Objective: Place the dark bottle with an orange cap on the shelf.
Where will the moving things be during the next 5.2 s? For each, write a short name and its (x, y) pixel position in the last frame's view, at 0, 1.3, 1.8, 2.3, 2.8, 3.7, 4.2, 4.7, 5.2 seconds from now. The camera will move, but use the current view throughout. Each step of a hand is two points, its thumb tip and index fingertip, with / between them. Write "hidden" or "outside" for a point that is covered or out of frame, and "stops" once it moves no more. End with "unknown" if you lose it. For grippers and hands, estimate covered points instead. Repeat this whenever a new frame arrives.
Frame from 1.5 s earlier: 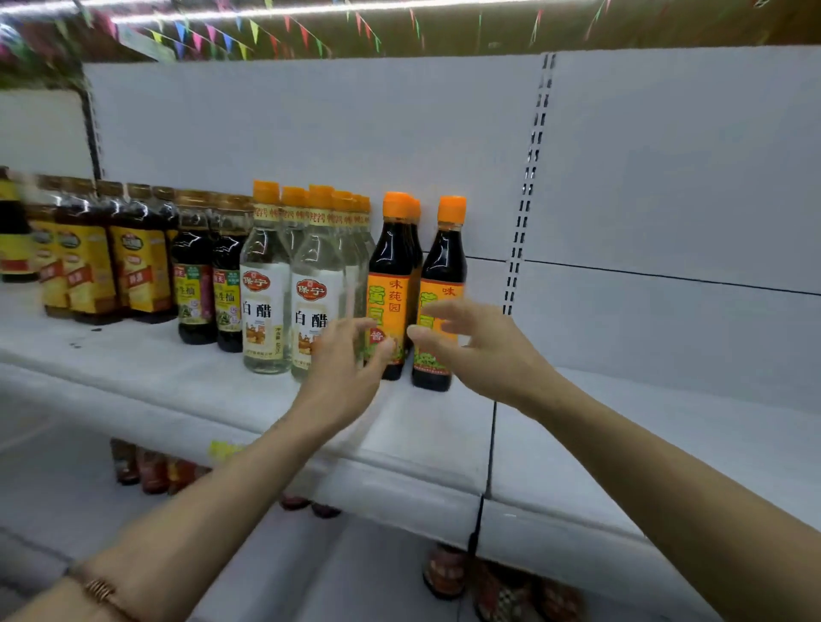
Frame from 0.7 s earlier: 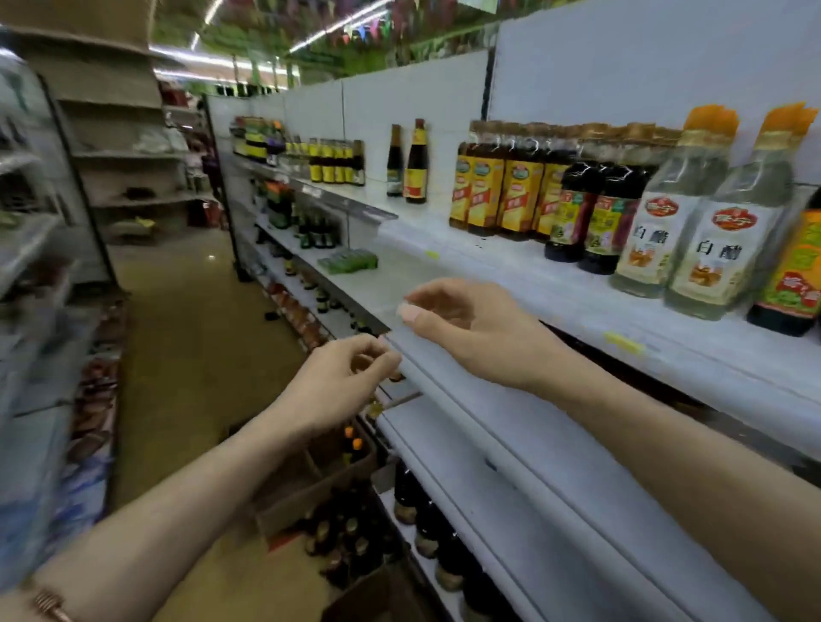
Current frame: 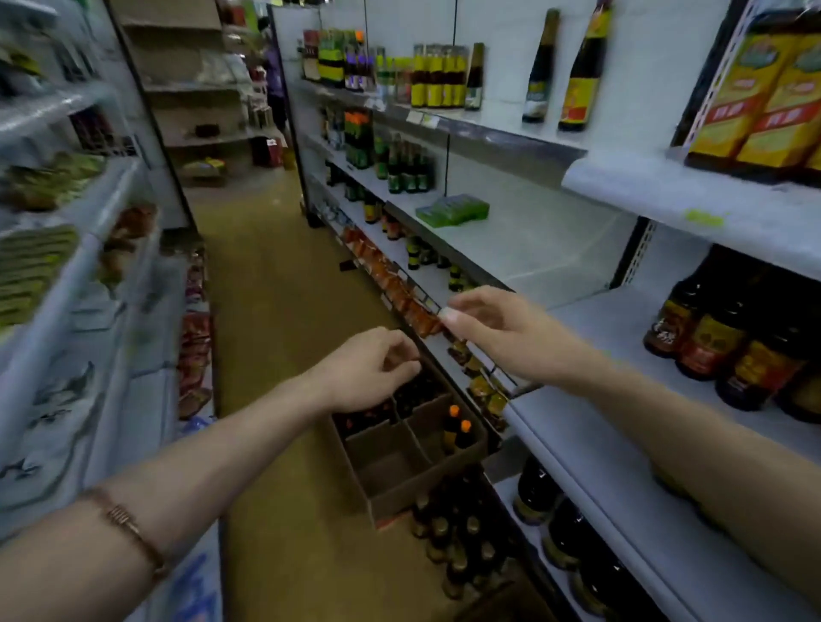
dark bottle with orange cap: (452, 428) (452, 428) (452, 428) (451, 426) (450, 423) (436, 340) (433, 237) (460, 170) (646, 210)
dark bottle with orange cap: (464, 439) (464, 439) (464, 439) (466, 436) (466, 440) (461, 353) (465, 239) (497, 188) (812, 268)
left hand: (422, 359)/(421, 354) (441, 342)/(441, 343) (442, 414)/(452, 399) (447, 428)/(453, 415) (452, 432)/(455, 421) (448, 343)/(448, 338) (452, 227)/(453, 239) (481, 149)/(485, 166) (730, 143)/(737, 190)
right hand: (439, 307)/(445, 295) (447, 320)/(457, 323) (453, 401)/(461, 394) (455, 428)/(472, 429) (458, 428)/(467, 431) (458, 337)/(458, 341) (465, 207)/(473, 228) (495, 129)/(524, 161) outside

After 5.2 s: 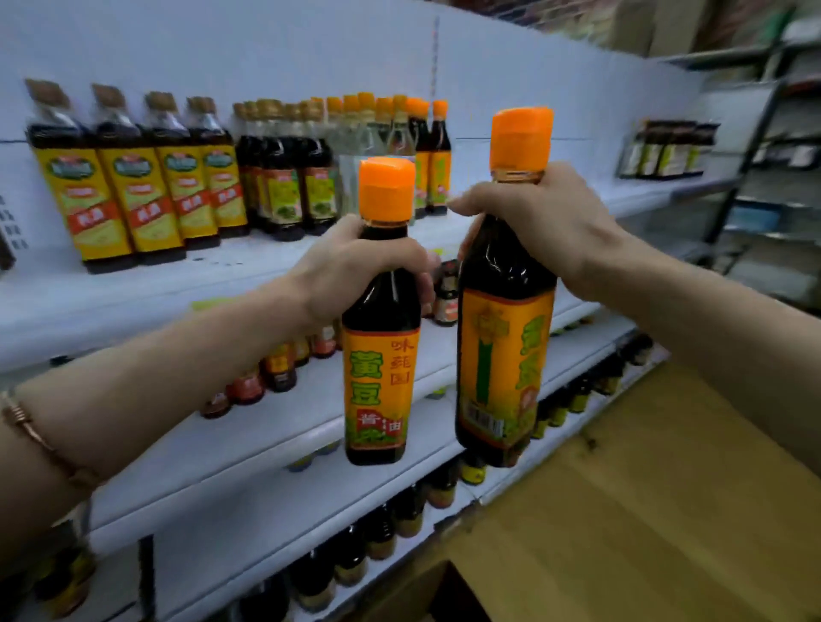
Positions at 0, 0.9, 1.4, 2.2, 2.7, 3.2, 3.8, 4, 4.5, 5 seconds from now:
dark bottle with orange cap: (382, 321) (620, 206) (564, 178) (502, 149) (467, 161) (465, 160) (450, 163) (447, 163) (438, 162) (436, 163)
dark bottle with orange cap: (508, 298) (684, 204) (587, 172) (505, 154) (489, 165) (486, 159) (475, 161) (471, 160) (461, 161) (459, 162)
left hand: (439, 267)/(429, 284) (650, 169)/(640, 184) (573, 153)/(560, 164) (508, 112)/(501, 126) (470, 131)/(465, 142) (476, 174)/(448, 161) (458, 185)/(430, 167) (454, 187)/(424, 159) (445, 186)/(418, 158) (444, 187)/(420, 173)
right hand: (447, 200)/(470, 229) (661, 141)/(669, 159) (570, 124)/(564, 138) (488, 107)/(481, 120) (469, 121)/(470, 136) (472, 160)/(466, 133) (466, 183)/(466, 141) (470, 179)/(457, 151) (456, 181)/(451, 162) (453, 182)/(450, 161)

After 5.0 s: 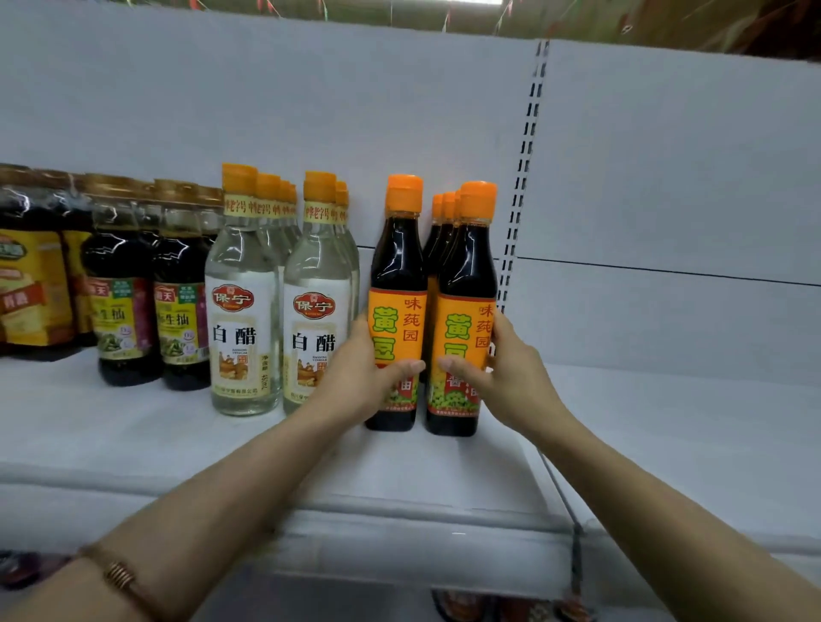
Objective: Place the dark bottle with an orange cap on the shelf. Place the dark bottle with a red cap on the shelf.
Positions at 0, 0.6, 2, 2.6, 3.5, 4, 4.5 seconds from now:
dark bottle with orange cap: (396, 308) (391, 285) stops
dark bottle with orange cap: (463, 314) (461, 297) stops
left hand: (421, 359)/(389, 316) (401, 413)/(407, 382) unknown
right hand: (438, 354)/(462, 307) (473, 409)/(481, 360) unknown

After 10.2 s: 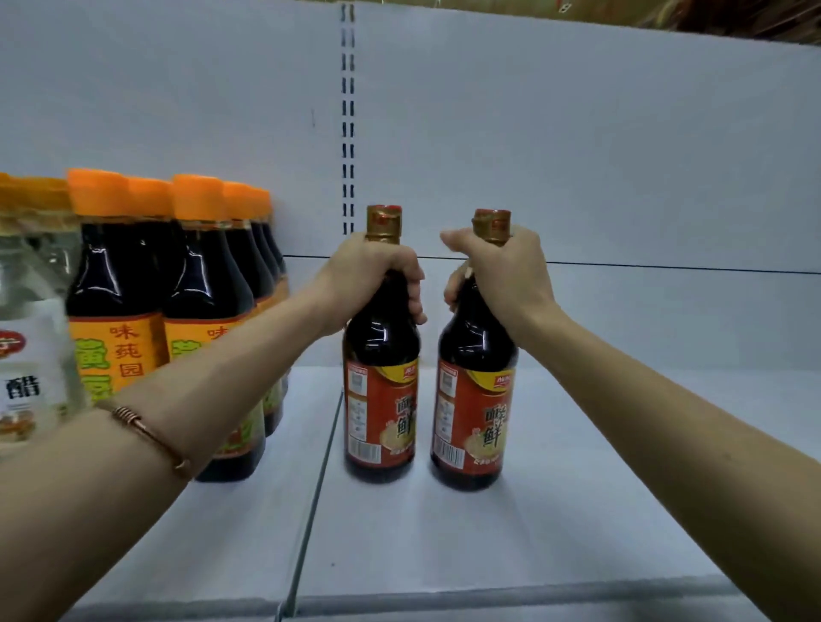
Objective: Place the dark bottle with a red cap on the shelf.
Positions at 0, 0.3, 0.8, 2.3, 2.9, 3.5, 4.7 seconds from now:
dark bottle with red cap: (381, 350) (380, 344) (383, 340) (330, 298) (330, 299) (333, 300) hidden
dark bottle with red cap: (476, 357) (454, 338) (450, 339) (394, 302) (393, 301) (393, 303) hidden
left hand: (418, 277)/(418, 286) (420, 258)/(405, 264) (422, 392)/(361, 293) (352, 340)/(310, 310) (352, 340)/(308, 313) (365, 358)/(332, 337) unknown
right hand: (444, 231)/(453, 257) (431, 276)/(444, 281) (435, 372)/(448, 306) (374, 348)/(403, 307) (376, 350)/(402, 315) (377, 324)/(397, 307) unknown

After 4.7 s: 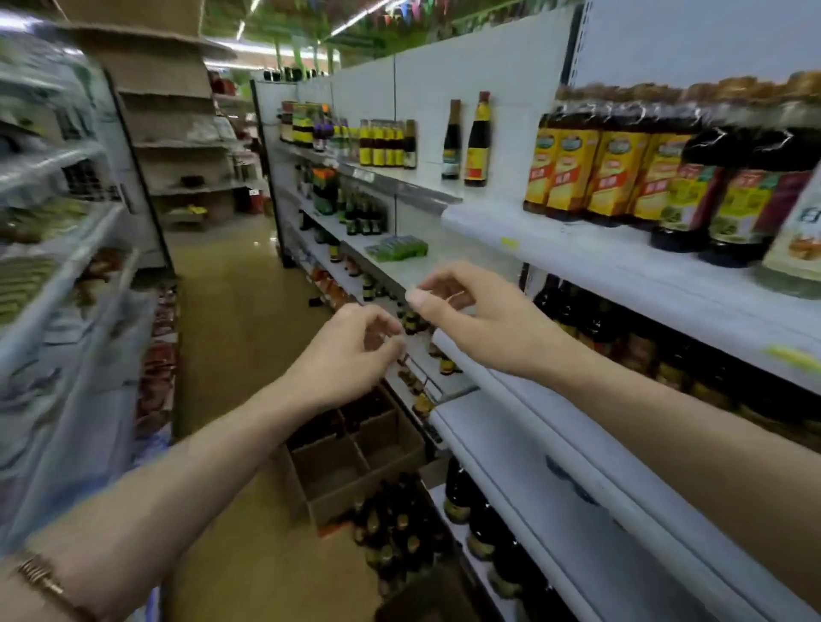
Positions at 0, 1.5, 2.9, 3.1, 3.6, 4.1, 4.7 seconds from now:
dark bottle with red cap: hidden hidden (299, 436) (301, 438) (294, 424) (293, 371) (302, 277)
dark bottle with red cap: hidden (284, 350) (318, 427) (320, 427) (318, 411) (313, 352) (315, 259)
left hand: (409, 334)/(405, 335) (276, 346)/(280, 346) (300, 442)/(305, 431) (301, 444)/(305, 434) (306, 422)/(303, 419) (304, 362)/(301, 367) (317, 267)/(316, 274)
right hand: (406, 285)/(412, 287) (292, 319)/(301, 325) (307, 430)/(313, 429) (310, 430)/(314, 429) (310, 411)/(313, 412) (309, 348)/(311, 352) (323, 256)/(321, 264)

